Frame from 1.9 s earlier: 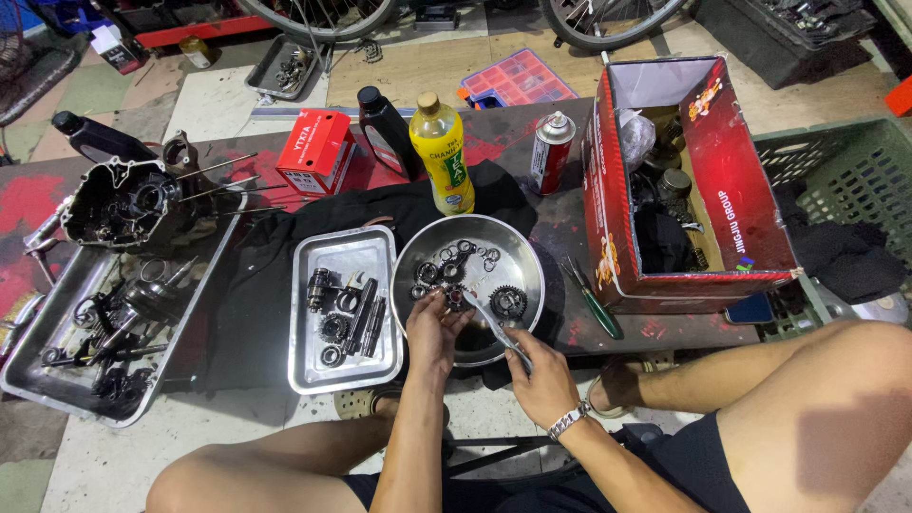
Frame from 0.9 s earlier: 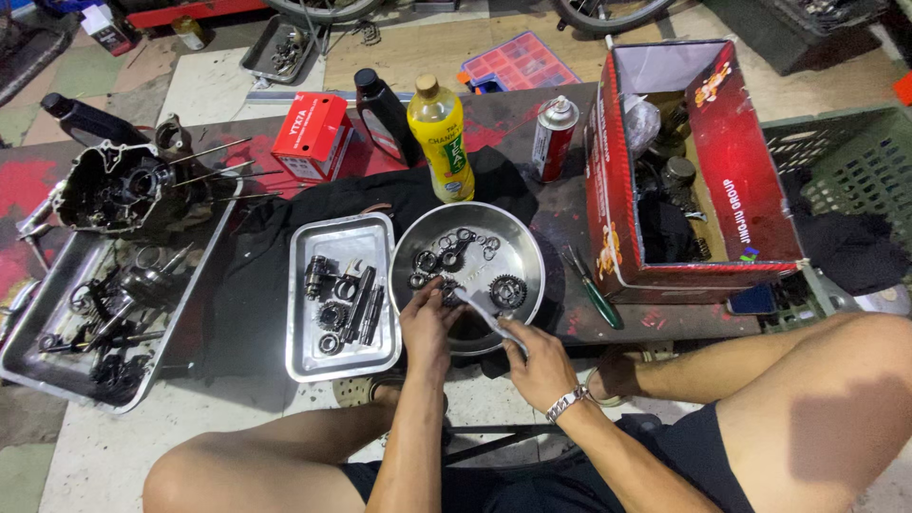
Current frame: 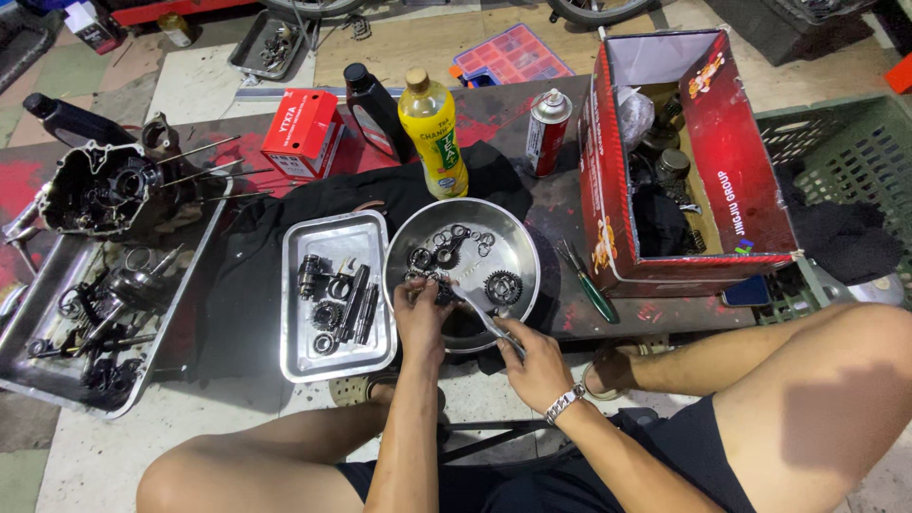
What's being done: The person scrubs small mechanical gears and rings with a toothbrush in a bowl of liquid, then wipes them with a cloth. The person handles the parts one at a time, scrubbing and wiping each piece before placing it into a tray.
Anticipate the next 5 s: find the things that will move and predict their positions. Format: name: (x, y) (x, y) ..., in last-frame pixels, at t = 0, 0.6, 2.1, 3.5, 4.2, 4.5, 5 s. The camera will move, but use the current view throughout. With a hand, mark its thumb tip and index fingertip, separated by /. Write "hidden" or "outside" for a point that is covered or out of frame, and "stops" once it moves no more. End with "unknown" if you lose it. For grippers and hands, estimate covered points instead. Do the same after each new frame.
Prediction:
gray toothbrush: (486, 319) (472, 326) (510, 305) (503, 312) (495, 301) (490, 301) (503, 299)
medium dark metal gear: (437, 288) (439, 287) (431, 284) (460, 282) (400, 289) (386, 302) (365, 325)
left hand: (431, 286)/(424, 280) (423, 284)/(434, 273) (450, 283)/(438, 264) (438, 259)/(475, 261) (423, 283)/(408, 277) (352, 334)/(333, 322) (369, 318)/(340, 303)
right hand: (501, 342)/(499, 317) (491, 351)/(484, 329) (519, 328)/(520, 310) (509, 325)/(512, 318) (508, 327)/(512, 314) (505, 327)/(509, 316) (511, 320)/(514, 310)

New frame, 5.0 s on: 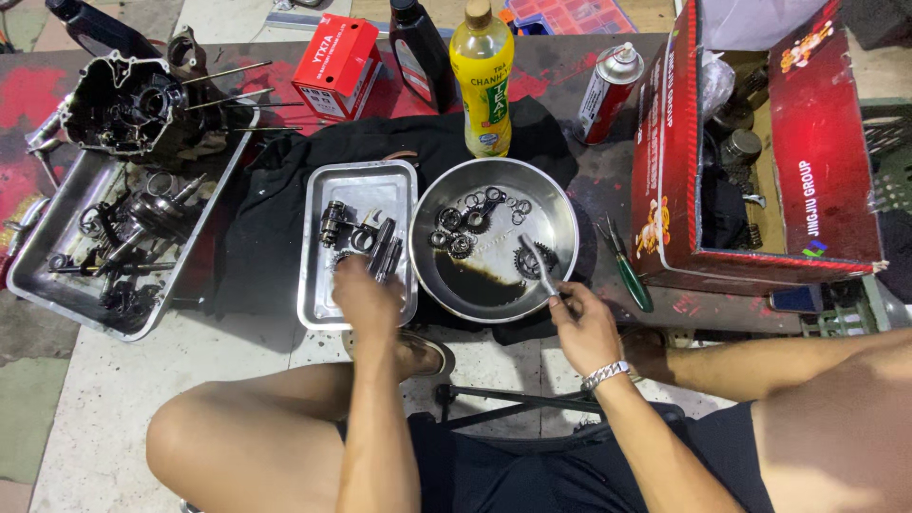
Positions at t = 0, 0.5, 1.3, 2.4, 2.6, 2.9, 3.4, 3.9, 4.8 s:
gray toothbrush: (546, 275) (549, 274) (539, 268) (535, 269) (534, 268) (534, 267) (534, 270) (528, 273) (519, 282)
medium dark metal gear: (398, 285) (374, 305) stops
small dark metal gear: (440, 239) hidden hidden hidden hidden hidden (482, 266) (492, 248) (484, 253)
left hand: (400, 277)/(372, 259) (439, 248)/(439, 238) (465, 284)/(463, 273) (483, 285)/(478, 265) (487, 288)/(475, 269) (492, 287)/(479, 269) (496, 278)/(486, 259) (492, 265)/(486, 237) (484, 260)/(481, 246)
right hand: (553, 298)/(555, 287) (558, 301)/(557, 295) (552, 297)/(552, 293) (549, 298)/(549, 294) (548, 298)/(548, 293) (548, 297)/(549, 291) (550, 299)/(549, 295) (542, 303)/(542, 292) (526, 302)/(530, 286)

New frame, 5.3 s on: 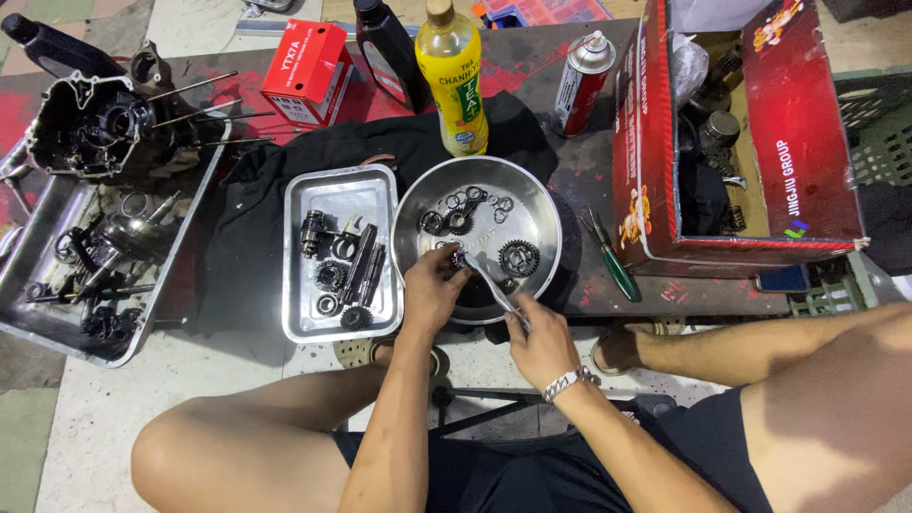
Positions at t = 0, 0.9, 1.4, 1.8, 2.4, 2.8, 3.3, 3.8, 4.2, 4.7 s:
gray toothbrush: (494, 288) (496, 286) (502, 280) (512, 282) (513, 283) (509, 281) (514, 279) (511, 284) (508, 284) (514, 261)
small dark metal gear: (457, 259) (466, 257) (470, 255) (464, 259) (474, 268) (476, 267) (472, 264) (462, 254) (471, 257) (480, 244)
left hand: (469, 273)/(455, 245) (480, 268)/(465, 245) (482, 270)/(467, 245) (478, 272)/(468, 247) (484, 285)/(478, 257) (482, 286)/(479, 258) (478, 282)/(474, 255) (474, 266)/(460, 245) (480, 266)/(466, 245) (479, 259)/(476, 230)
right hand: (511, 315)/(515, 296) (507, 313)/(511, 292) (517, 301)/(518, 285) (533, 303)/(530, 281) (532, 296)/(524, 278) (530, 300)/(523, 285) (533, 294)/(527, 278) (523, 303)/(522, 282) (514, 299)/(516, 285) (524, 295)/(525, 289)

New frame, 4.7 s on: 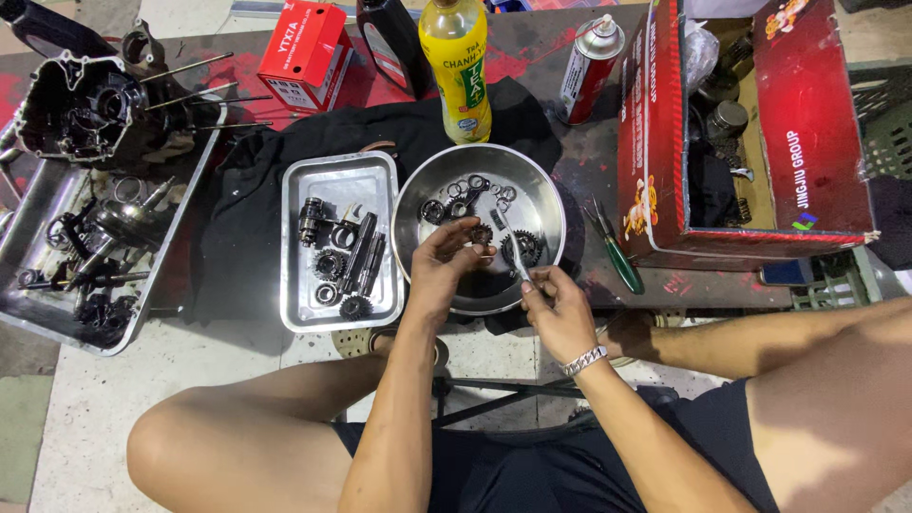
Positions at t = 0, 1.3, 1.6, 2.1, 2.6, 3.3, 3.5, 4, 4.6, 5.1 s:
gray toothbrush: (514, 252) (515, 257) (515, 255) (515, 256) (517, 256) (523, 256) (521, 252) (517, 252) (539, 236) (543, 226)
small dark metal gear: (480, 235) hidden hidden (475, 246) (452, 230) (457, 242) (475, 227) (485, 225) (514, 250) (516, 265)
left hand: (479, 250)/(477, 221) (454, 274)/(451, 266) (474, 281)/(471, 272) (476, 255)/(479, 239) (454, 242)/(456, 220) (456, 239)/(452, 223) (474, 243)/(470, 224) (478, 238)/(478, 218) (497, 258)/(506, 241) (510, 280)/(516, 250)
right hand: (524, 287)/(525, 281) (526, 289)/(529, 285) (526, 289)/(529, 287) (527, 290)/(529, 285) (528, 289)/(530, 286) (534, 289)/(536, 287) (533, 289)/(533, 283) (527, 291)/(526, 285) (544, 269)/(538, 277) (542, 270)/(534, 279)

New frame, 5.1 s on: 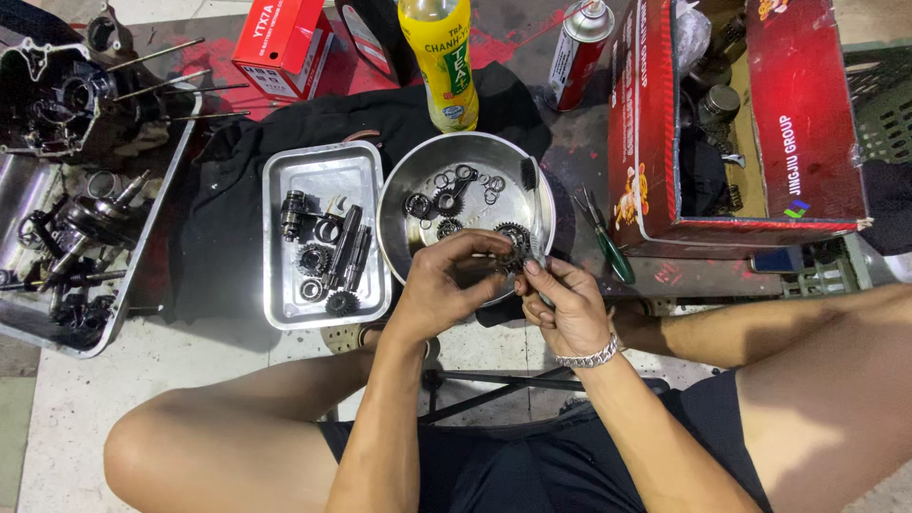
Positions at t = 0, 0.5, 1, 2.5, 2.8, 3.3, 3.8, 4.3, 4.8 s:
gray toothbrush: (536, 221) (483, 285) (494, 270) (487, 268) (484, 263) (495, 267) (491, 263) (500, 267) (493, 267)
small dark metal gear: (509, 262) (416, 245) (446, 233) (449, 238) (448, 236) (450, 231) stops
left hand: (502, 279)/(508, 247) (415, 254)/(410, 244) (450, 246)/(445, 229) (458, 248)/(452, 235) (455, 248)/(449, 234) (452, 243)/(448, 227) (459, 244)/(452, 230) (448, 241)/(448, 223) (457, 236)/(453, 219)
right hand: (535, 267)/(527, 275) (504, 303)/(498, 283) (502, 294)/(504, 260) (497, 294)/(495, 261) (495, 287)/(492, 257) (508, 298)/(506, 267) (503, 289)/(499, 256) (511, 297)/(509, 266) (507, 300)/(503, 264)

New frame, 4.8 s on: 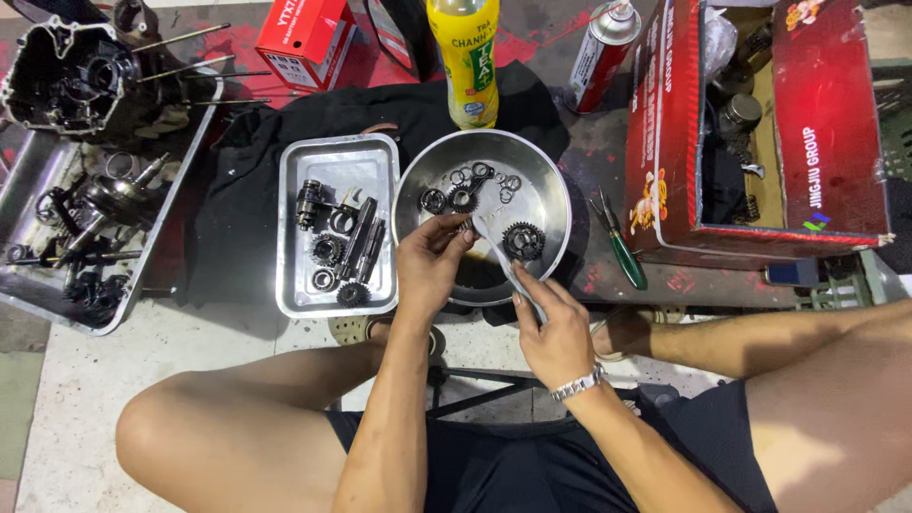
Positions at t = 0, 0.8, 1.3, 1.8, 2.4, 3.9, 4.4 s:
left hand: (470, 233)/(467, 217) (471, 234)/(469, 219) (473, 238)/(470, 224) (477, 246)/(476, 230) (469, 232)/(472, 220) (450, 226)/(457, 211) (458, 227)/(466, 213)
right hand: (519, 298)/(516, 263) (528, 292)/(530, 261) (521, 295)/(519, 263) (523, 280)/(525, 250) (528, 292)/(530, 261) stops

